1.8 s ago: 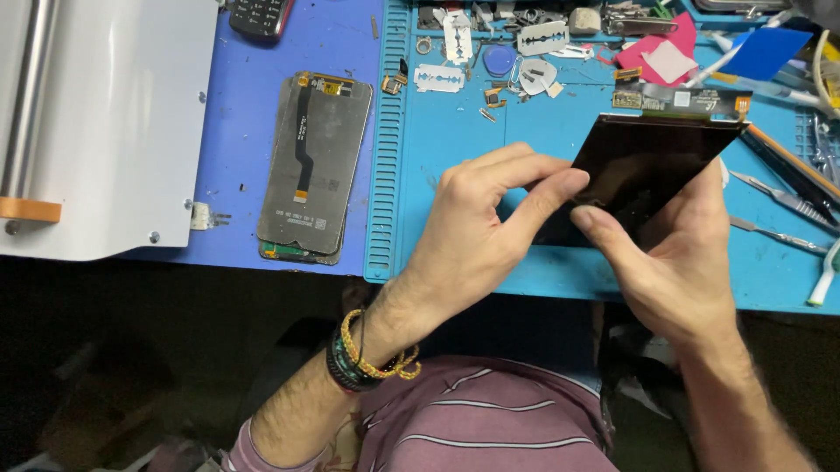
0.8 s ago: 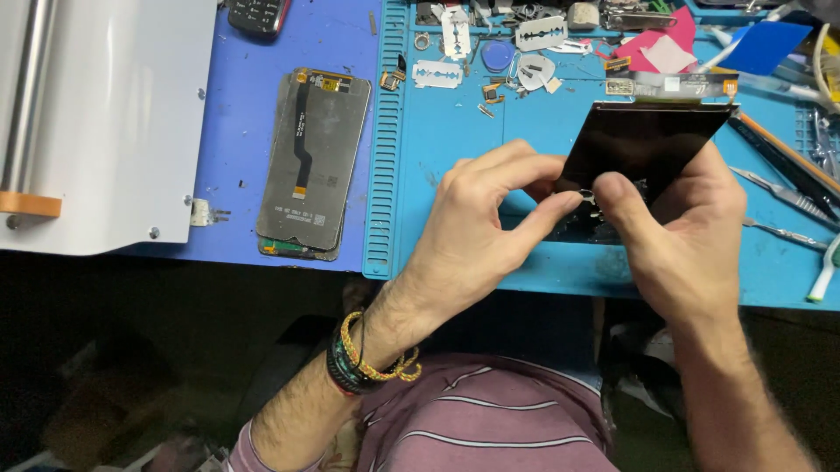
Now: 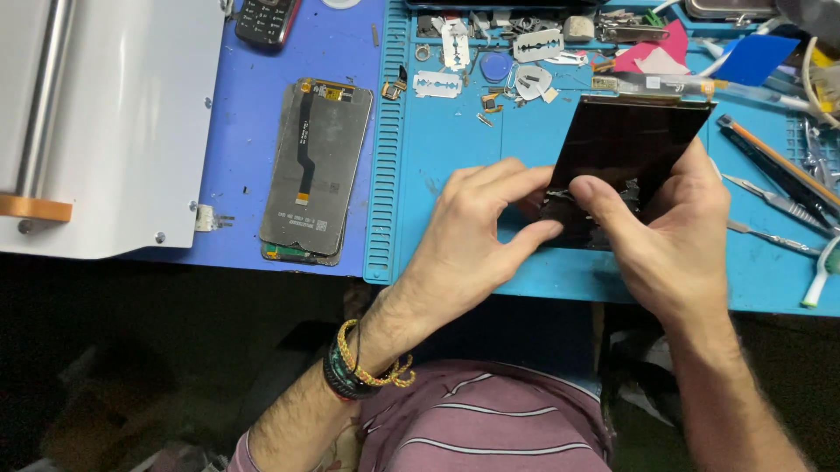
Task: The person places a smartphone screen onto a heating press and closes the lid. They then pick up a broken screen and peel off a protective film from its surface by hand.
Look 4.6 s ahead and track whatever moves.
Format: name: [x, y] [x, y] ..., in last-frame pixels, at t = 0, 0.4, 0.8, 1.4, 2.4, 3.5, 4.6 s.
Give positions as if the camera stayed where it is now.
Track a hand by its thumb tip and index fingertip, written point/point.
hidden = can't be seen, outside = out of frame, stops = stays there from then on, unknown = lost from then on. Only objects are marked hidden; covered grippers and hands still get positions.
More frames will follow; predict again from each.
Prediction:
left hand: [565, 227]/[564, 184] [584, 183]/[563, 174] [573, 189]/[557, 172] stops
right hand: [583, 181]/[619, 134] [575, 220]/[611, 141] [627, 177]/[634, 168] [617, 194]/[630, 173] [629, 174]/[637, 185] [623, 178]/[634, 188] [615, 205]/[621, 187]

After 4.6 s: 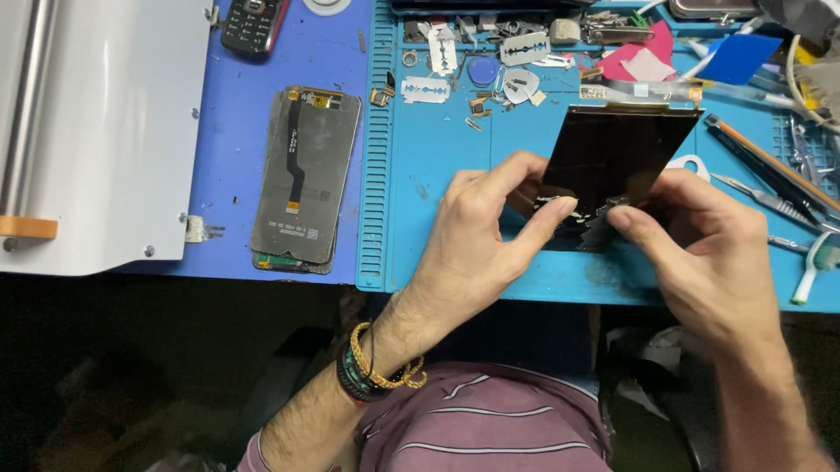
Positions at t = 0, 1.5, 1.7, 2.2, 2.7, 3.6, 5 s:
right hand: [614, 216]/[620, 197] [622, 207]/[631, 202] [608, 201]/[619, 205] [613, 207]/[633, 221] [615, 217]/[622, 224] [614, 224]/[619, 219] [602, 228]/[605, 209]

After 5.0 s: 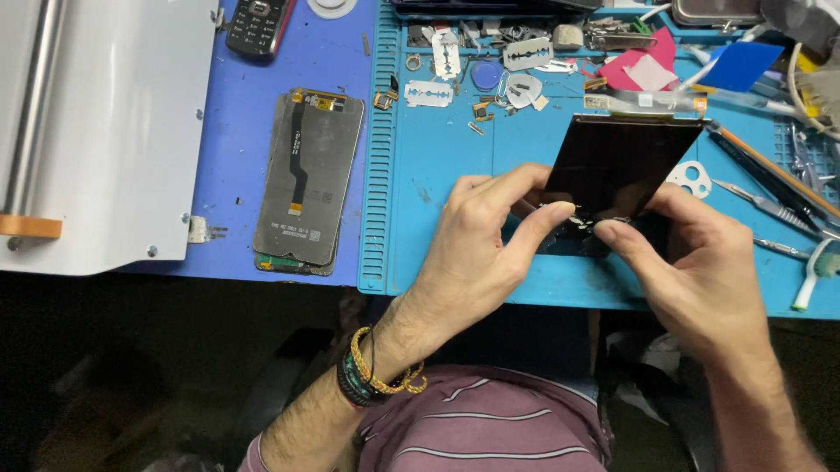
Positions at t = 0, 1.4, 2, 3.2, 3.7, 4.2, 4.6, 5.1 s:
black smartphone display panel: [610, 178] [622, 183] [621, 182] [617, 177] [627, 173] [616, 176] stops
left hand: [570, 211]/[560, 202] [576, 211]/[563, 200] [567, 208]/[558, 208] [563, 215]/[562, 203] [571, 240]/[566, 203] [548, 218]/[556, 195] [550, 207]/[556, 210] [569, 240]/[566, 208]
right hand: [605, 229]/[608, 210] [572, 230]/[622, 155] [574, 230]/[619, 162] [572, 217]/[615, 158] [574, 204]/[620, 157] [571, 200]/[613, 146] [562, 224]/[616, 158] [559, 210]/[627, 135]

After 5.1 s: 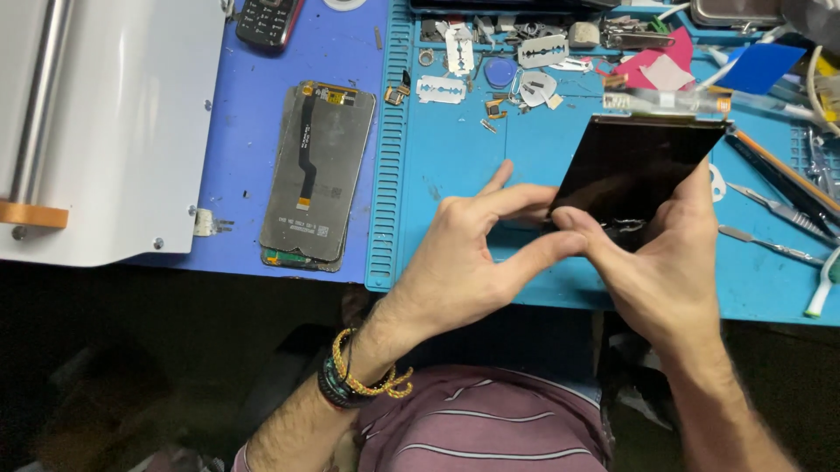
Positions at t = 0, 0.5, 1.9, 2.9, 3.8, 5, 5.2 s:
black smartphone display panel: [625, 177] [631, 184] [637, 194] [627, 202] [623, 187] [623, 180] [619, 180]
left hand: [577, 241]/[573, 209] [566, 220]/[574, 198] [593, 237]/[597, 217] [582, 225]/[571, 230] [560, 240]/[554, 219] [562, 232]/[550, 214] [583, 245]/[557, 214]
right hand: [565, 211]/[635, 137] [585, 207]/[626, 160] [596, 223]/[624, 166] [578, 257]/[607, 184] [581, 220]/[619, 186] [588, 218]/[614, 186] [584, 233]/[607, 190]

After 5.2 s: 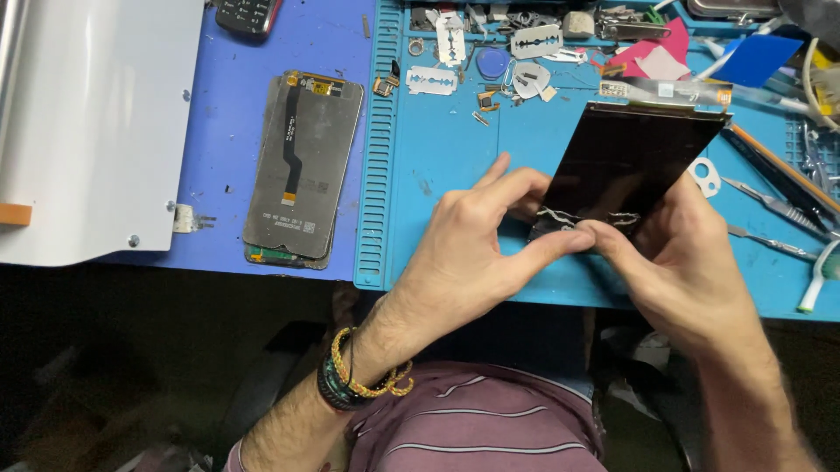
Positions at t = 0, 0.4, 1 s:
left hand: [585, 238]/[557, 206] [565, 228]/[545, 208] [548, 228]/[557, 199]
right hand: [585, 225]/[609, 179] [587, 205]/[609, 183] [568, 206]/[613, 160]

